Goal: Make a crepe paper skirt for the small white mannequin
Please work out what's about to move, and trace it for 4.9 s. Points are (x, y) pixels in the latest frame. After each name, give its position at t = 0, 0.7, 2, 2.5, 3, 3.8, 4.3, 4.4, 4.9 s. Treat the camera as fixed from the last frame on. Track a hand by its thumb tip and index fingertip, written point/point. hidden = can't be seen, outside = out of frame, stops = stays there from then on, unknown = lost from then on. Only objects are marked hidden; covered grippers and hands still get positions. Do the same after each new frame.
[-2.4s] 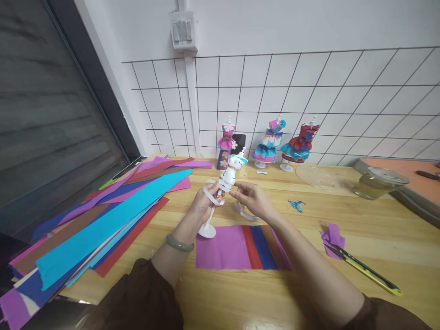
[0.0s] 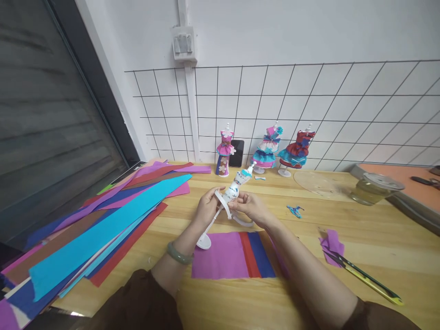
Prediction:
small white mannequin: (232, 192) (236, 189) (229, 185) (227, 186) (228, 187) (227, 187) (226, 185) (224, 185) (230, 190)
left hand: (222, 191)/(225, 188) (235, 209)/(228, 182) (223, 196)/(212, 180) (222, 196)/(208, 181) (224, 197)/(213, 183) (227, 200)/(229, 195) (223, 195)/(222, 196) (222, 195)/(218, 186) (224, 198)/(225, 185)

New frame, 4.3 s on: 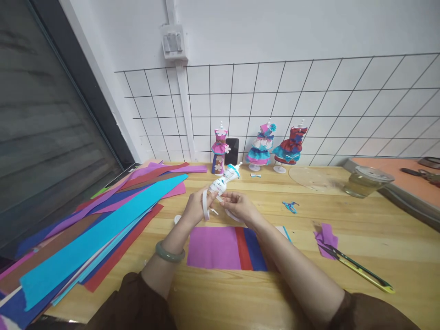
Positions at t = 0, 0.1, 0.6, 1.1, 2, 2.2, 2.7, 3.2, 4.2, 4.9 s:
left hand: (217, 194)/(216, 194) (216, 194)/(213, 185) (219, 197)/(219, 184) (215, 191)/(216, 191) (215, 190)/(216, 197) (215, 190)/(219, 197) (217, 192)/(221, 204) (210, 187)/(215, 188) (219, 197)/(218, 186) (215, 196)/(218, 188)
right hand: (219, 203)/(220, 197) (220, 205)/(221, 196) (226, 201)/(225, 196) (221, 202)/(220, 204) (222, 199)/(224, 203) (222, 200)/(221, 195) (223, 203)/(220, 195) (222, 199)/(222, 194) (223, 197)/(224, 191) (229, 200)/(228, 190)

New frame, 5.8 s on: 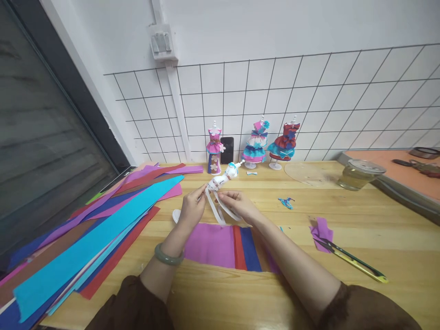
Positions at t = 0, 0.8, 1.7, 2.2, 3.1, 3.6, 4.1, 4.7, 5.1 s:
small white mannequin: (219, 182) (217, 181) (220, 182) (218, 182) (215, 181) (216, 181) (222, 176) (229, 173) (219, 177)
left hand: (207, 193)/(210, 183) (209, 191)/(213, 184) (213, 193)/(215, 188) (216, 196)/(213, 190) (210, 191)/(209, 197) (204, 182)/(214, 191) (201, 187)/(208, 192) (216, 201)/(221, 201) (214, 189)/(214, 182)
right hand: (220, 198)/(218, 200) (217, 194)/(220, 202) (218, 193)/(219, 200) (217, 195)/(221, 200) (218, 196)/(215, 191) (216, 195)/(218, 195) (222, 188)/(225, 186) (229, 182)/(230, 184) (221, 188)/(221, 185)

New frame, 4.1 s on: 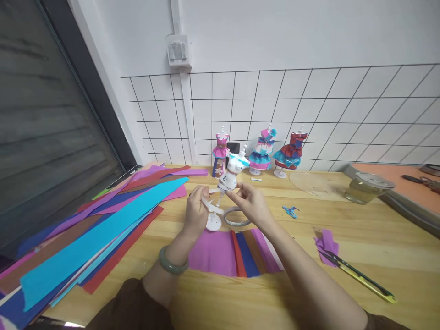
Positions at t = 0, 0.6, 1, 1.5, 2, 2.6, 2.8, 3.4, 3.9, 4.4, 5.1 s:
small white mannequin: (228, 181) (235, 177) (226, 181) (221, 179) (227, 182) (233, 168) (232, 171) (230, 169) (227, 170) (226, 169) (241, 179)
roll of white double-sided tape: (237, 217) (239, 217) (234, 219) (230, 211) (228, 212) (228, 210) (224, 213) (220, 212) (220, 211) (221, 212) (224, 218)
left hand: (207, 189)/(213, 195) (221, 205)/(225, 205) (220, 192)/(220, 185) (215, 190)/(211, 177) (219, 192)/(219, 177) (224, 175)/(225, 164) (224, 177)/(225, 167) (228, 181)/(228, 164) (225, 185)/(224, 164) (218, 180)/(217, 162) (230, 185)/(224, 192)
right hand: (228, 192)/(230, 190) (235, 187)/(235, 188) (227, 192)/(226, 189) (233, 188)/(229, 183) (235, 190)/(234, 184) (231, 188)/(232, 199) (230, 186)/(230, 201) (229, 194)/(232, 204) (228, 197)/(230, 206) (227, 199)/(232, 210) (248, 174)/(243, 181)

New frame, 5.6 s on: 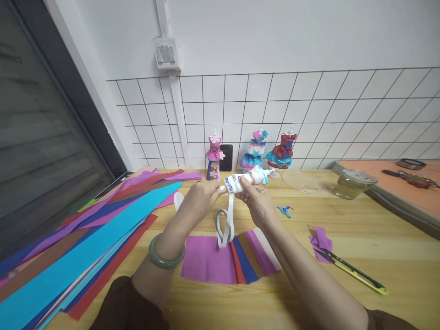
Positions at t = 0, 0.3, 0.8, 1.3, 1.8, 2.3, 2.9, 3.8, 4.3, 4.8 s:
small white mannequin: (236, 183) (235, 182) (230, 175) (221, 170) (221, 171) (214, 173) (217, 172) (218, 168) (221, 171) (226, 175)
roll of white double-sided tape: (223, 225) (223, 221) (221, 219) (222, 217) (216, 220) (228, 229) (229, 233) (228, 240) (226, 230) (228, 223)
left hand: (226, 189)/(220, 198) (222, 188)/(221, 187) (217, 183)/(217, 182) (210, 178)/(213, 178) (208, 180)/(211, 183) (202, 180)/(202, 181) (204, 179)/(205, 185) (205, 178)/(208, 185) (211, 179)/(214, 187) (215, 187)/(212, 195)
right hand: (242, 179)/(236, 186) (241, 179)/(233, 186) (223, 194)/(225, 207) (224, 199)/(227, 211) (220, 206)/(221, 209) (219, 201)/(223, 207) (220, 201)/(225, 209) (223, 197)/(226, 207) (225, 195)/(225, 204) (226, 193)/(223, 202)

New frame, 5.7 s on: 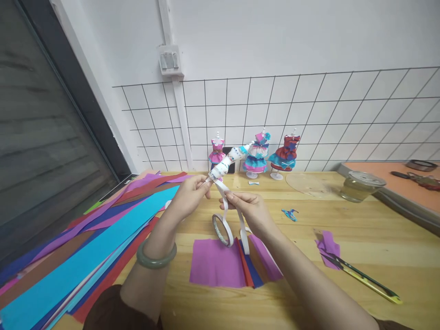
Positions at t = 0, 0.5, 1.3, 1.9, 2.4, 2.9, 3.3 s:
small white mannequin: (220, 169) (211, 168) (209, 173) (209, 170) (200, 166) (206, 171) (222, 180)
roll of white double-sided tape: (222, 230) (215, 227) (222, 227) (229, 223) (214, 225) (215, 230) (221, 235)
yellow and black snips: (360, 276) (360, 276) (360, 276) (360, 276) (338, 260) (367, 253) (259, 210)
small purple crepe paper scrap: (329, 249) (329, 249) (329, 249) (329, 249) (327, 247) (328, 249) (240, 210)
left hand: (214, 182)/(215, 186) (207, 187)/(205, 190) (213, 196)/(207, 196) (212, 196)/(202, 195) (204, 190)/(196, 189) (210, 194)/(202, 193) (223, 204)/(214, 203)
right hand: (229, 196)/(223, 197) (227, 203)/(220, 201) (222, 212)/(217, 209) (240, 191)/(238, 190) (336, 261)/(341, 271) (371, 256)/(363, 253) (263, 207)/(266, 209)

